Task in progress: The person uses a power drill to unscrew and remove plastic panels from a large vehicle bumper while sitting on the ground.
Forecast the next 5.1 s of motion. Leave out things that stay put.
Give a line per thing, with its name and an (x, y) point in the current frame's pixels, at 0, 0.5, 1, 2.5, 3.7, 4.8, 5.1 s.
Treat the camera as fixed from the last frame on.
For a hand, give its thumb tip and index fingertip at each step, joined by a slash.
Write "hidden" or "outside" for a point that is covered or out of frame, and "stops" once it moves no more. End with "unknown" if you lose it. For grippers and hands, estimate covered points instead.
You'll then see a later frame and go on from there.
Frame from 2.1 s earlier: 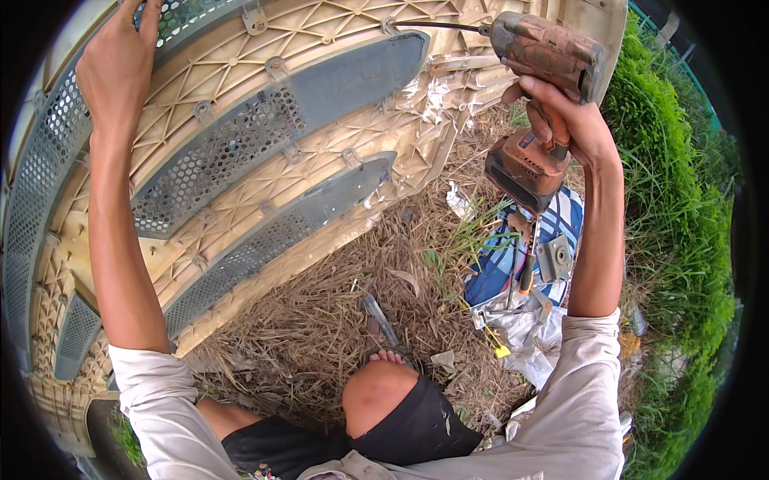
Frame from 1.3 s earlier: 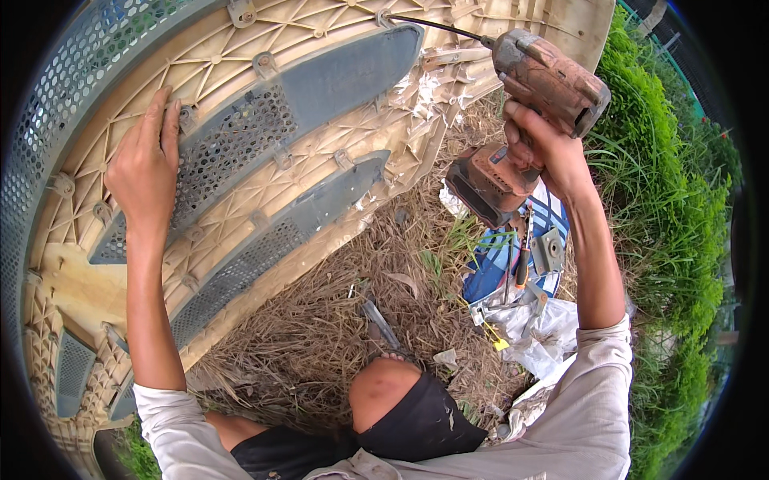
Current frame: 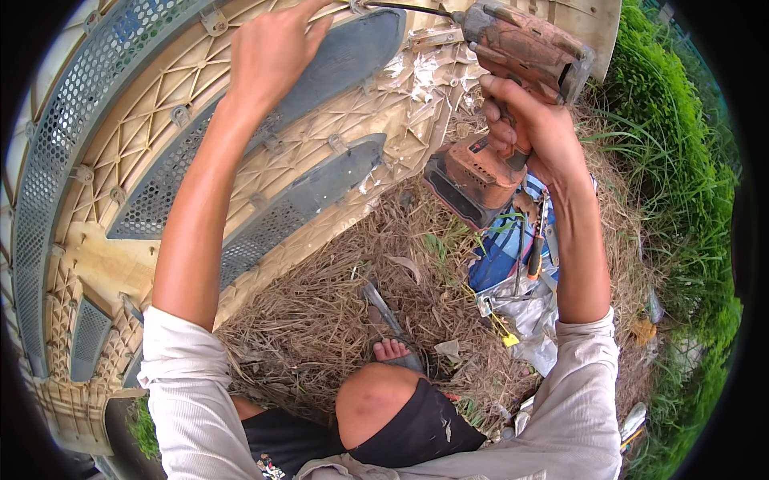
orange cordless impact drill: (523, 84) (529, 104) (437, 148) (375, 162) (337, 119) (355, 136) (353, 157)
long black screwdriver bit: (406, 8) (423, 13) (303, 58) (280, 80) (249, 70) (250, 74) (267, 68)
left hand: (320, 20)/(314, 12) (376, 7)/outside (246, 76)/(278, 82) (259, 60)/(286, 57) (255, 64)/(276, 67) (238, 64)/(244, 45) (242, 69)/(245, 50)
right hand: (488, 81)/(486, 83) (483, 109)/(481, 104) (395, 167)/(398, 158) (357, 186)/(368, 162) (350, 160)/(366, 128) (347, 152)/(352, 128) (336, 182)/(357, 142)

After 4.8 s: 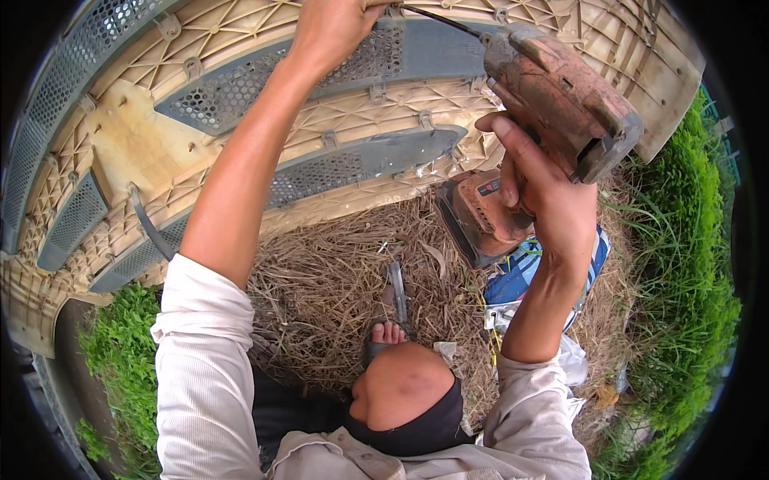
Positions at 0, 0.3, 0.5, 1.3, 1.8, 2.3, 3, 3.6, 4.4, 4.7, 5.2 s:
orange cordless impact drill: (550, 120) (526, 128) (520, 131) (479, 157) (472, 221) (402, 269) (375, 273) stops
long black screwdriver bit: (440, 19) (432, 23) (431, 27) (423, 42) (419, 67) (400, 59) (423, 83) (410, 219) (401, 264) (439, 256) (474, 248)
handful of small screws: hidden hidden hidden hidden hidden hidden hidden hidden hidden (232, 140) (404, 279)
left hand: (386, 5)/outside (387, 11)/outside (387, 6)/outside (387, 15)/(392, 4) (378, 8)/(397, 3) (355, 2)/(396, 1) (372, 19)/(397, 11) (389, 200)/(412, 187) (402, 251)/(380, 254) (246, 115)/(240, 149) (410, 257)/(406, 274)
right hand: (500, 127)/(498, 111) (476, 146)/(490, 124) (475, 150)/(489, 127) (451, 174)/(466, 148) (443, 240)/(478, 188) (399, 272)/(454, 222) (434, 177)/(424, 159) (412, 244)/(414, 232) (410, 282)/(407, 279) (435, 286)/(423, 280) (461, 251)/(451, 258)

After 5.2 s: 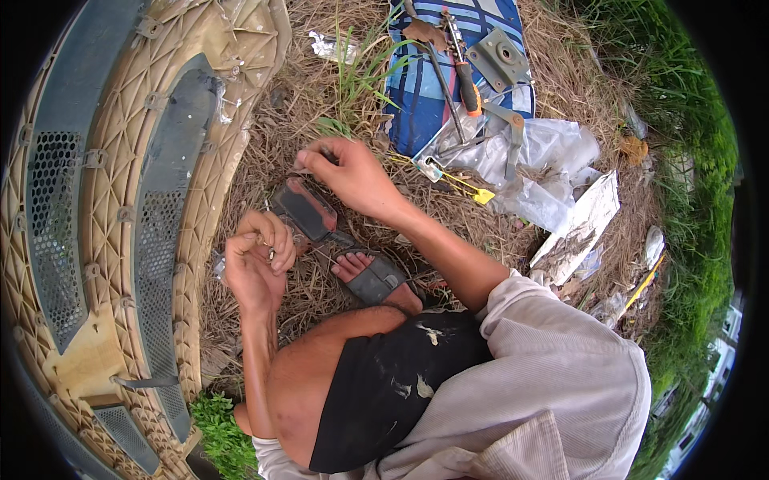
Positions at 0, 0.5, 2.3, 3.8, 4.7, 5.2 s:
orange cordless impact drill: (298, 216) (298, 216) (298, 216) (268, 266) (263, 255) (265, 214)
long black screwdriver bit: (330, 129) (370, 92) hidden (168, 359) (162, 296) (150, 230)
handful of small screws: (269, 251) (274, 268) hidden hidden hidden hidden
left hand: (251, 228)/(268, 242) (264, 241)/(279, 262) (441, 23)/(431, 12) (148, 367)/(139, 348) (151, 291)/(155, 282) (150, 221)/(164, 208)
right hand: (316, 149)/(318, 162) (377, 89)/(383, 92) (420, 217)/(422, 221) (264, 337)/(245, 313) (252, 320)/(234, 296) (243, 287)/(220, 217)

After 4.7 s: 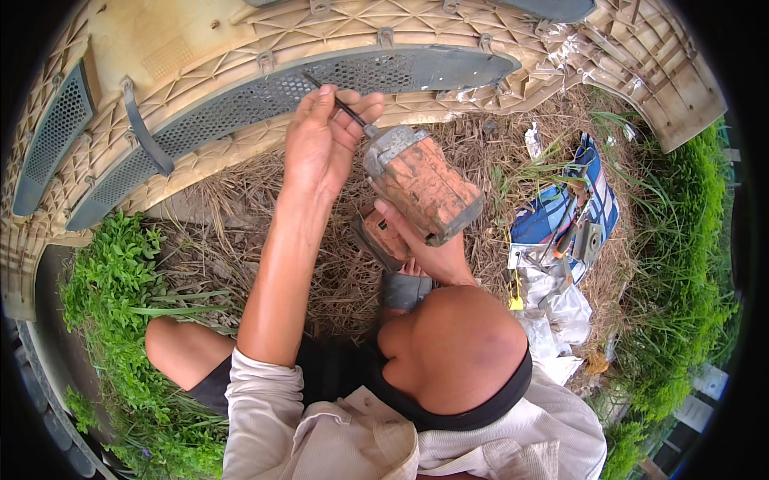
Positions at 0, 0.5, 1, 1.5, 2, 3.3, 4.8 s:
orange cordless impact drill: (418, 190) (453, 172) (454, 168) (460, 173) (453, 197) (482, 261) (441, 225)
long black screwdriver bit: (338, 102) (410, 71) (413, 69) (412, 67) (412, 67) (436, 105) (405, 102)
left hand: (325, 87)/(342, 88) (410, 66)/(425, 78) (413, 63)/(424, 75) (419, 59)/(425, 75) (417, 58)/(424, 76) (280, 39)/(285, 26) (291, 40)/(298, 22)
right hand: (380, 216)/(393, 185) (413, 189)/(462, 140) (409, 184)/(460, 137) (408, 182)/(417, 164) (400, 185)/(397, 180) (444, 211)/(434, 213) (402, 214)/(419, 178)

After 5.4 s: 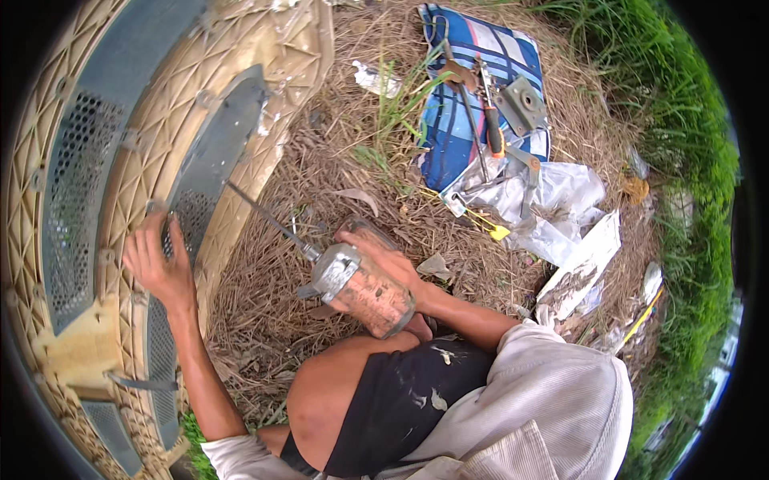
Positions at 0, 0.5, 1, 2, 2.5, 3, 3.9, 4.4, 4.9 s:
orange cordless impact drill: (364, 286) (356, 278) (361, 281) (400, 253) (402, 255) (416, 218) (407, 200) (399, 231) (405, 231)
long black screwdriver bit: (267, 216) (266, 213) (265, 209) (307, 169) (314, 171) (324, 136) (327, 131) (316, 158) (325, 157)
long narrow grey mesh grille: (186, 216) (186, 216) (186, 216) (204, 233) (90, 394) (166, 460) outside stops
wide grey mesh grille: (96, 120) (96, 120) (96, 120) (96, 120) (96, 120) (96, 120) (96, 120) (96, 120) (102, 145)
left hand: (173, 215)/(164, 208) (484, 96)/(457, 90) (144, 169)/(136, 146) (177, 361)/(165, 362) (137, 450)/(123, 444) unknown
right hand: (353, 290)/(348, 237) (355, 286)/(343, 245) (356, 292)/(350, 234) (387, 317)/(386, 280) (381, 331)/(377, 299) (391, 314)/(386, 288) (402, 238)/(405, 218) (387, 255)/(384, 239) (405, 261)/(401, 253)

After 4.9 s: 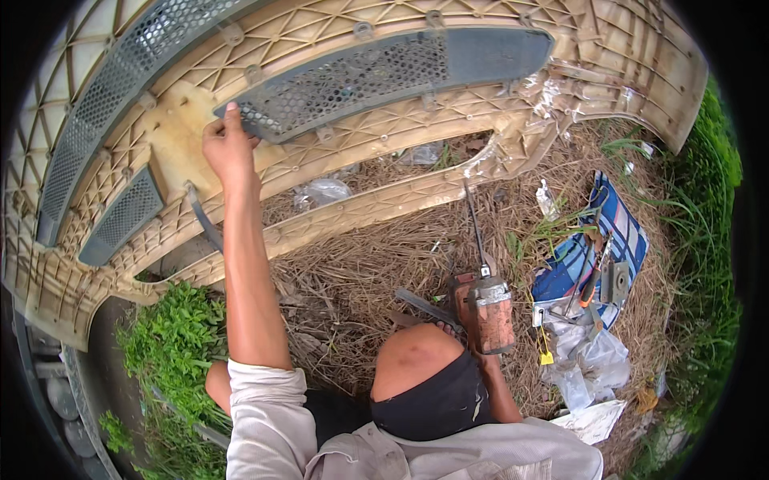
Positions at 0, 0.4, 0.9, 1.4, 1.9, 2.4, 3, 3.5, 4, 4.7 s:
orange cordless impact drill: (487, 312) (491, 304) (494, 309) (504, 283) (235, 198) (175, 306) (180, 311) stops
long black screwdriver bit: (475, 222) (477, 216) (479, 219) (474, 204) (150, 186) (149, 258) stops
wide grey mesh grille: (384, 70) (373, 101) (270, 212) (245, 452) (261, 465) hidden hidden hidden hidden hidden
left hand: (227, 106)/(231, 121) (238, 147)/(236, 128) (74, 310)/(81, 292) outside (172, 441)/(168, 438) (146, 301)/(158, 282) (154, 311)/(161, 287) (153, 312)/(160, 290) (149, 311)/(158, 288) (147, 311)/(156, 289)
right hand: (472, 332)/(471, 326) (476, 335)/(475, 330) (475, 322)/(472, 317) (469, 314)/(470, 304) (240, 237)/(241, 227) (193, 315)/(187, 290) (208, 319)/(194, 291) (207, 322)/(194, 293) (203, 323)/(190, 294) (201, 322)/(190, 294)

